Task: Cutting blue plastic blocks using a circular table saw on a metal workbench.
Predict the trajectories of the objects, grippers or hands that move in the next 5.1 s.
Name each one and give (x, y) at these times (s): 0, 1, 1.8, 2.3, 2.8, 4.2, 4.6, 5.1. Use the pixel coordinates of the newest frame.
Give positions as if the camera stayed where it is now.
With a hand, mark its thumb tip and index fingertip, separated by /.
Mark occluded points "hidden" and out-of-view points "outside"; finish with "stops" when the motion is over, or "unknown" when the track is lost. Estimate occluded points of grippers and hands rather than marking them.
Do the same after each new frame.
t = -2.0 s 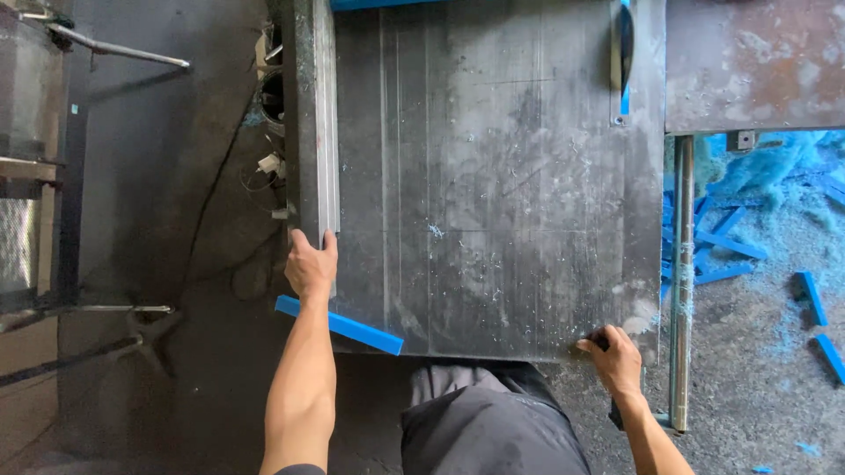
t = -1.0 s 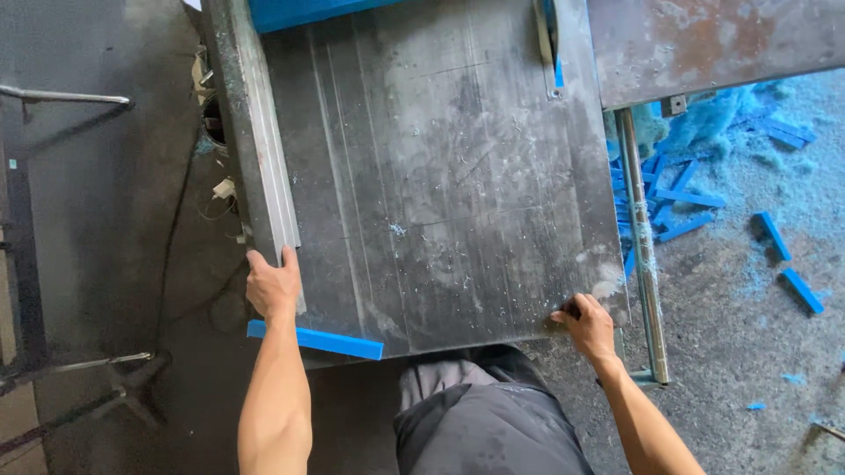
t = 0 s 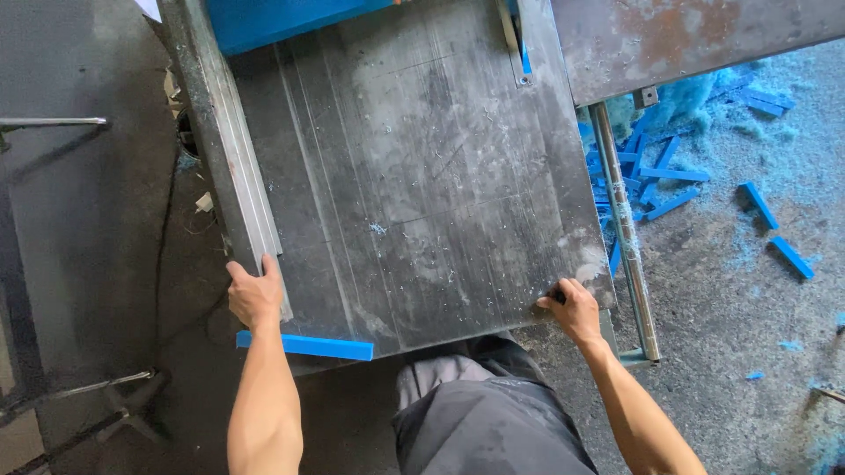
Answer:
flat blue plastic slab: (310, 16) (310, 16) (310, 16) (310, 16) (310, 16) (310, 16) (358, 31) (370, 46)
left hand: (266, 256)/(242, 268) (266, 256)/(244, 270) (265, 257)/(242, 270) (266, 257)/(242, 270) (266, 256)/(241, 267) (303, 181)/(266, 144) (332, 106)/(301, 32) (344, 104)/(325, 18)

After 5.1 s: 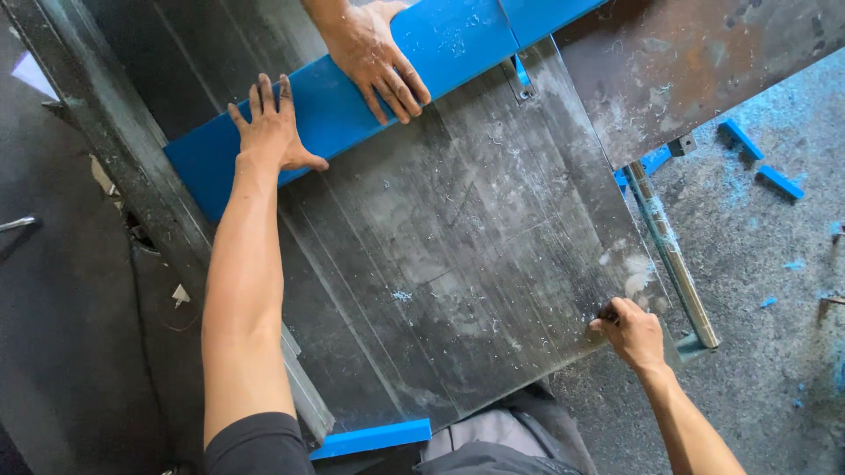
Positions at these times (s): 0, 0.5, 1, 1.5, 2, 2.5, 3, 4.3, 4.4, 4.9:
flat blue plastic slab: (346, 100) (390, 164) (494, 251) (684, 338) (809, 327) outside outside outside outside outside
left hand: (325, 166)/(278, 73) (370, 236)/(356, 141) (445, 316)/(454, 240) (670, 370)/(600, 322) (774, 339)/(725, 318) outside outside outside outside outside
right hand: (591, 322)/(609, 314) (590, 320)/(605, 315) (546, 378)/(548, 372) (658, 431)/(657, 390) outside/(806, 357) outside outside outside outside outside

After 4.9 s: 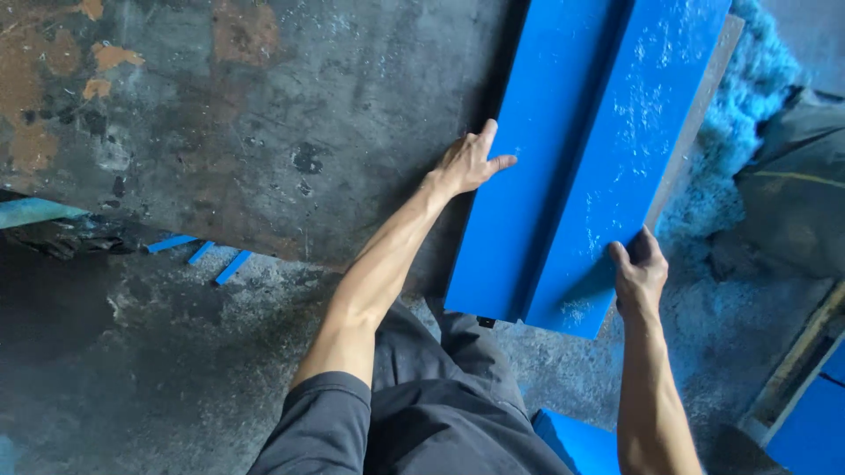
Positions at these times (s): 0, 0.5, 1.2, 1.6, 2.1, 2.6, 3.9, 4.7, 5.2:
narrow blue plastic stick: outside outside outside outside outside outside outside (58, 103) (112, 80)
flat blue plastic slab: (535, 145) (519, 184) (519, 184) (519, 184) hidden hidden hidden hidden hidden
thick scuffed blue plastic block: (627, 145) (618, 186) (618, 186) hidden hidden hidden hidden hidden hidden
left hand: (512, 154)/(490, 126) (387, 271)/(385, 257) (228, 430)/(231, 421) (150, 459)/(169, 445) outside/(18, 440) outside outside outside outside
right hand: (612, 240)/(632, 217) (595, 274)/(641, 256) (414, 271)/(432, 253) (143, 335)/(139, 318) outside outside outside (56, 177)/(65, 179) (111, 145)/(123, 145)

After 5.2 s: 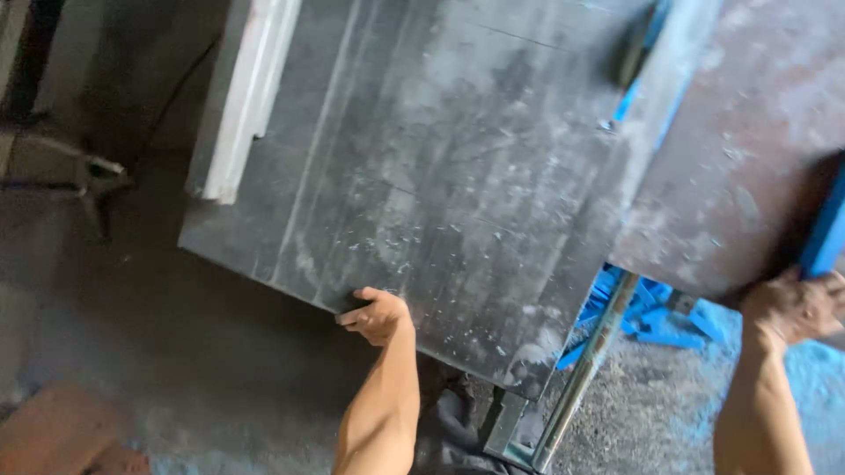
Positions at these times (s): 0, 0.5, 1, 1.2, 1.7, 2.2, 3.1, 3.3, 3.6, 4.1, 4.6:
narrow blue plastic stick: (829, 224) (827, 230) (831, 208) (830, 205) (833, 207) (836, 207) (828, 221) (819, 230) (822, 228) (830, 210) (825, 213)
right hand: (787, 280)/(811, 283) (795, 283)/(816, 290) (790, 275)/(814, 285) (790, 272)/(814, 282) (792, 272)/(815, 283) (794, 272)/(816, 282) (793, 270)/(821, 274) (791, 265)/(821, 266) (792, 268)/(822, 267) (795, 273)/(817, 279) (791, 270)/(816, 273)

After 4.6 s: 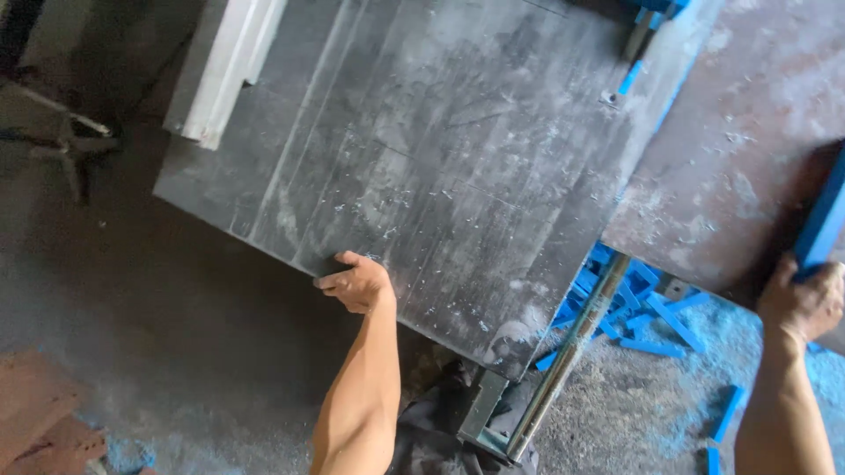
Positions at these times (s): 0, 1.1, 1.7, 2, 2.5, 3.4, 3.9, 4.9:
narrow blue plastic stick: (824, 218) (837, 207) (806, 81) (757, 26) (740, 309) (480, 349) outside outside
flat blue plastic slab: (657, 5) (657, 5) (657, 5) (657, 5) (451, 107) (390, 259) outside outside
short blue plastic offcut: hidden hidden (670, 27) (670, 27) (481, 433) hidden hidden hidden
left hand: (338, 256)/(313, 283) (337, 258)/(316, 285) (467, 142)/(441, 107) (479, 160)/(460, 133) (520, 147)/(515, 113) (386, 347)/(379, 324) (550, 401)/(536, 373) outside
right hand: (787, 270)/(812, 275) (787, 274)/(811, 280) (805, 147)/(834, 144) (789, 99)/(812, 77) (759, 390)/(785, 361) (444, 397)/(465, 400) outside outside

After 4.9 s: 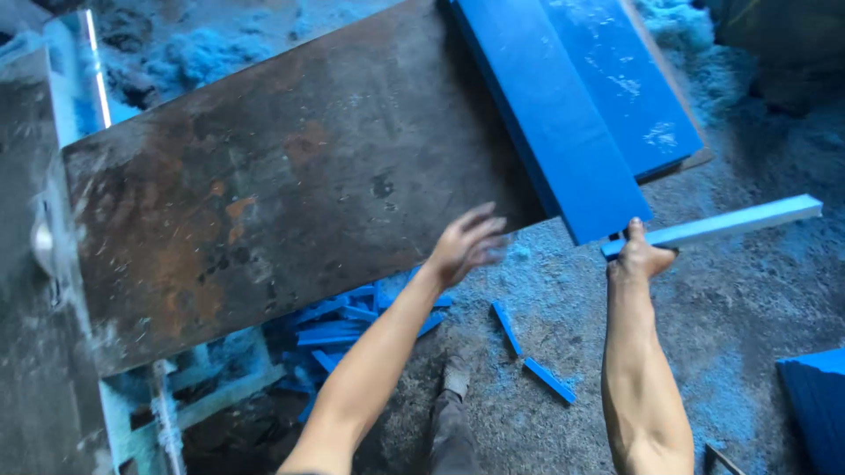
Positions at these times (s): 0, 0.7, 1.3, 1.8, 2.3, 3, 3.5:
narrow blue plastic stick: (716, 226) (340, 459) outside outside hidden hidden hidden
left hand: (486, 230)/(488, 214) outside outside outside outside outside outside
right hand: (631, 221)/(654, 226) (504, 327)/(506, 310) outside outside outside outside unknown

